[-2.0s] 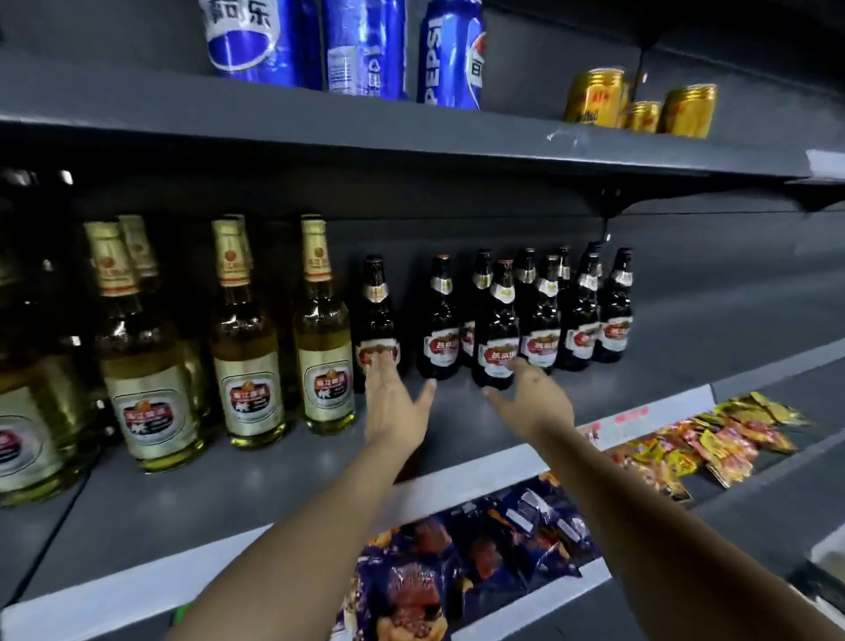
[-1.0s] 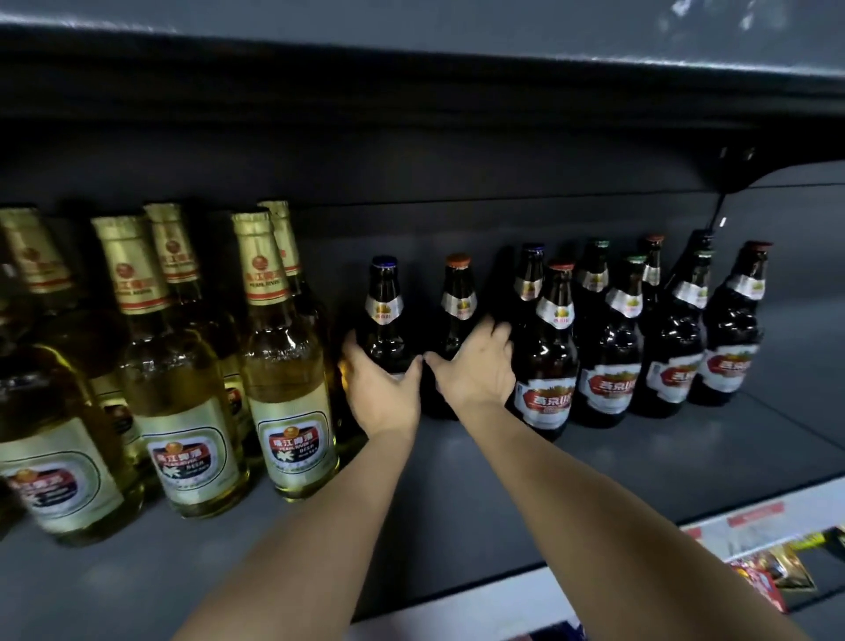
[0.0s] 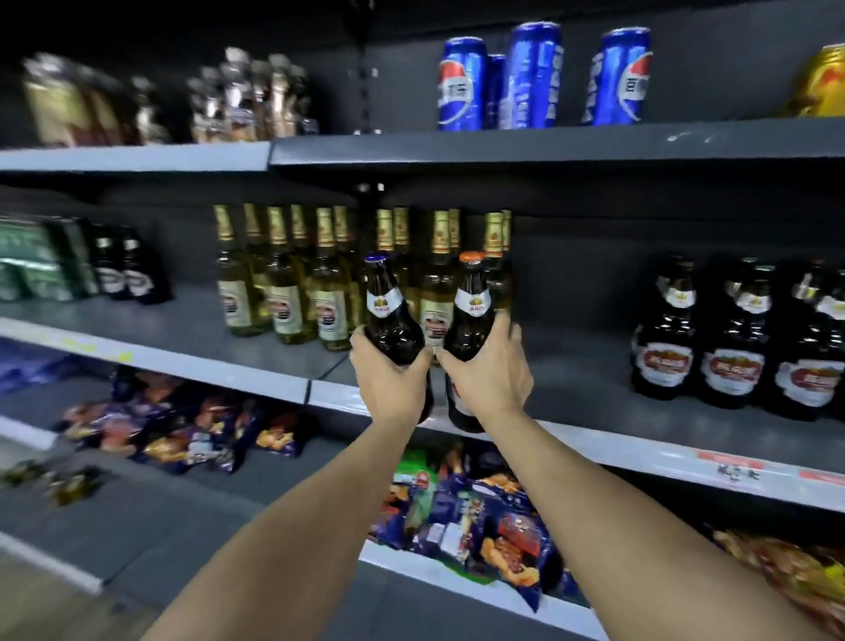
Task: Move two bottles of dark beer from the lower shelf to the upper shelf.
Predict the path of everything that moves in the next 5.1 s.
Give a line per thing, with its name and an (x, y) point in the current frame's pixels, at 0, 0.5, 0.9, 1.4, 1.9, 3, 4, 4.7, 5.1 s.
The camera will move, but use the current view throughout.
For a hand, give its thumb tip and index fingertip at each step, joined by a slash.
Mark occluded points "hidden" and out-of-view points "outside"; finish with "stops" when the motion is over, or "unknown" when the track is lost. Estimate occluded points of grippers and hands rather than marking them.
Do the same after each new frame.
dark beer bottle with blue cap: (393, 337) (65, 342) (51, 293) (108, 266) (146, 262) (157, 265) (157, 257) stops
dark beer bottle with orange cap: (470, 341) (159, 318) (140, 289) (166, 272) (175, 274) (188, 272) stops
left hand: (432, 346)/(384, 329) (116, 351)/(62, 338) (89, 298)/(48, 289) (131, 274)/(109, 262) (165, 273)/(152, 263) (174, 283)/(161, 273) (157, 291)/(155, 283) (212, 404)/(242, 396) (375, 459)/(399, 447)
right hand: (442, 345)/(494, 321) (136, 333)/(197, 307) (118, 291)/(165, 275) (152, 275)/(187, 264) (171, 277)/(200, 269) (179, 285)/(209, 268) (171, 303)/(205, 286) (220, 447)/(278, 442) (380, 503)/(446, 508)

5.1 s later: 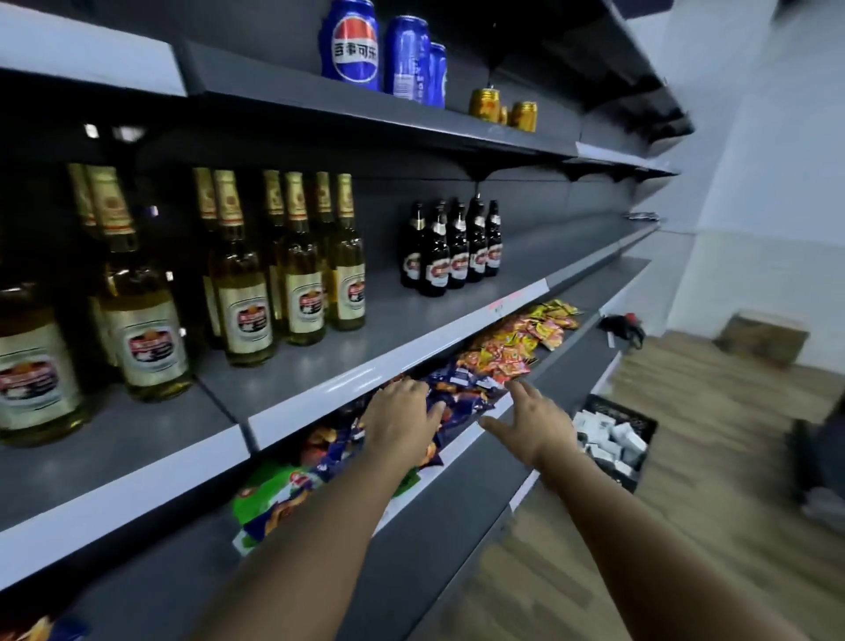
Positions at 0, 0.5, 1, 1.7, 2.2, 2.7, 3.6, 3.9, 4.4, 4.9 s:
dark beer bottle with red cap: (436, 254) (436, 254) (436, 254) (435, 250) (449, 251) (431, 290) outside outside outside outside
dark beer bottle with green cap: (457, 248) (457, 248) (457, 248) (458, 245) (467, 250) (440, 273) outside outside outside outside
left hand: (441, 398)/(424, 389) (465, 309)/(453, 309) (456, 280)/(432, 263) (449, 257)/(417, 253) (456, 258)/(432, 259) (435, 292)/(406, 303) outside outside outside outside
right hand: (478, 413)/(504, 381) (507, 319)/(522, 297) (484, 274)/(489, 253) (448, 256)/(463, 234) (460, 260)/(466, 234) (440, 287)/(432, 252) outside outside outside outside

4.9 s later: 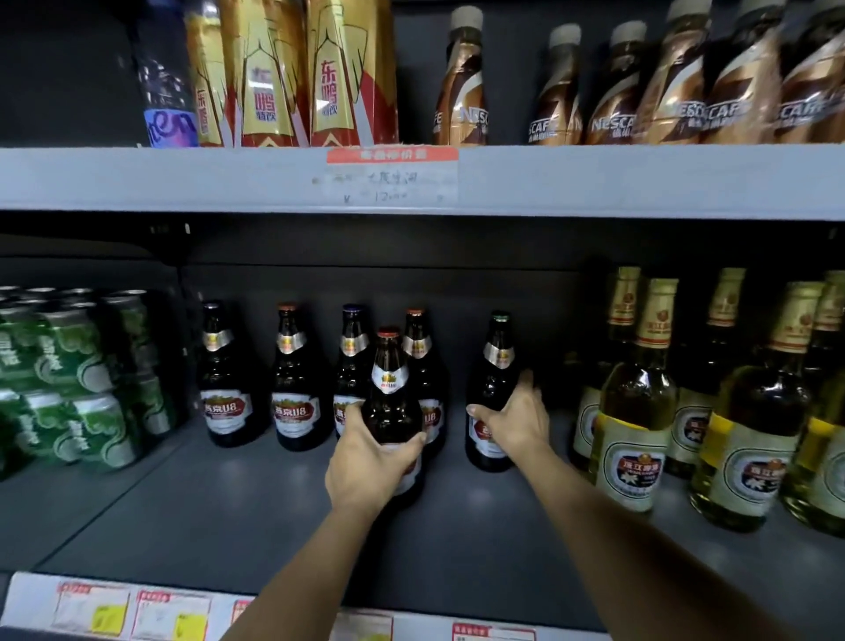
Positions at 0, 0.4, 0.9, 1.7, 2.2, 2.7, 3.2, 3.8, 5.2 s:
dark beer bottle with red cap: (392, 414) (391, 413) (317, 414) (186, 401) (186, 406) stops
left hand: (423, 431)/(373, 406) (423, 431)/(376, 410) (345, 430)/(309, 400) (206, 419)/(182, 387) (196, 434)/(196, 413) (179, 442)/(181, 428) (232, 509)/(245, 480) outside outside
right hand: (468, 408)/(514, 378) (465, 412)/(516, 370) (315, 465)/(353, 401) (197, 444)/(224, 398) (182, 440)/(221, 403) (183, 458)/(245, 417) (347, 605)/(430, 580) unknown

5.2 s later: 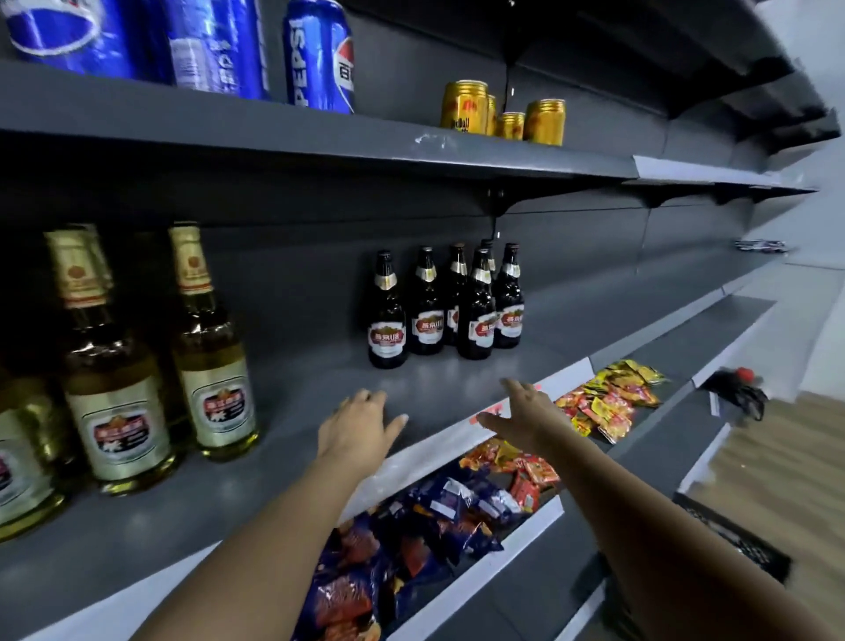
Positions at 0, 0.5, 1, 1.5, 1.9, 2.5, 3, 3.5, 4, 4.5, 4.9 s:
dark beer bottle with blue cap: (385, 313) (388, 308) (386, 310) (376, 319) (329, 364) hidden hidden hidden hidden hidden hidden
dark beer bottle with green cap: (426, 304) (426, 304) (425, 301) (416, 316) (379, 349) outside hidden hidden hidden hidden hidden
left hand: (405, 407)/(384, 390) (409, 349)/(367, 316) (411, 321)/(370, 322) (401, 333)/(356, 336) (365, 376)/(297, 387) unknown
right hand: (476, 411)/(501, 373) (423, 335)/(447, 301) (410, 312)/(444, 279) (399, 326)/(421, 301) (363, 366)/(381, 328) outside unknown

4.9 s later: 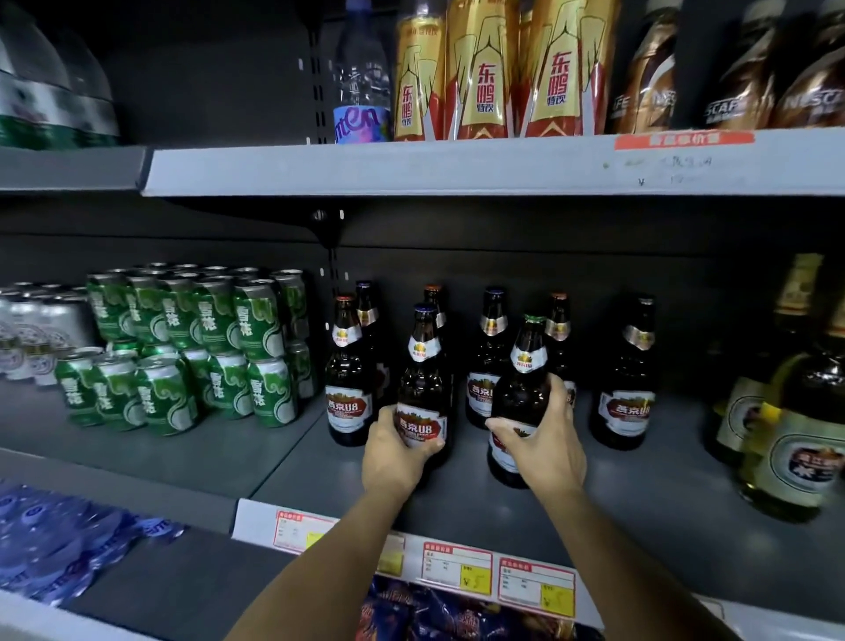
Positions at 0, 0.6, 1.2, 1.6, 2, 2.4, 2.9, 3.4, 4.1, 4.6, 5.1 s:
dark beer bottle with green cap: (522, 402) (514, 397) (493, 387) stops
left hand: (443, 442)/(407, 413) (445, 427)/(398, 406) (443, 426)/(398, 409) (437, 438)/(399, 423) (587, 505)/(554, 474) outside unknown
right hand: (488, 418)/(549, 372) (482, 447)/(535, 413) (470, 439)/(522, 395) (527, 473)/(580, 438) outside unknown

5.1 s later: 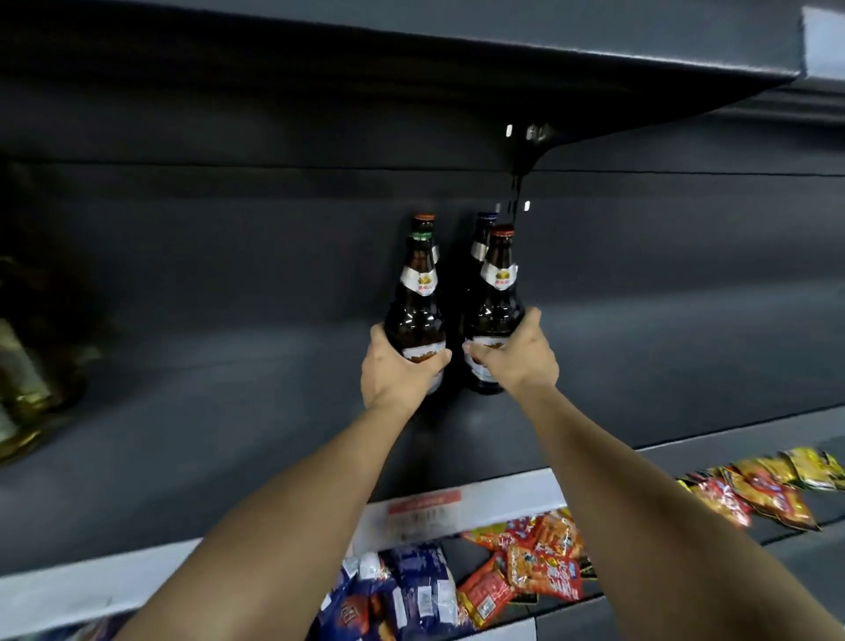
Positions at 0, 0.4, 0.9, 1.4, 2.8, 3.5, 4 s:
dark beer bottle with green cap: (417, 317) (287, 343) outside hidden outside outside outside
dark beer bottle with red cap: (492, 312) (377, 326) outside hidden outside outside outside
left hand: (448, 351)/(398, 332) (335, 376)/(267, 368) outside unknown
right hand: (465, 343)/(516, 325) (353, 376)/(407, 333) outside unknown

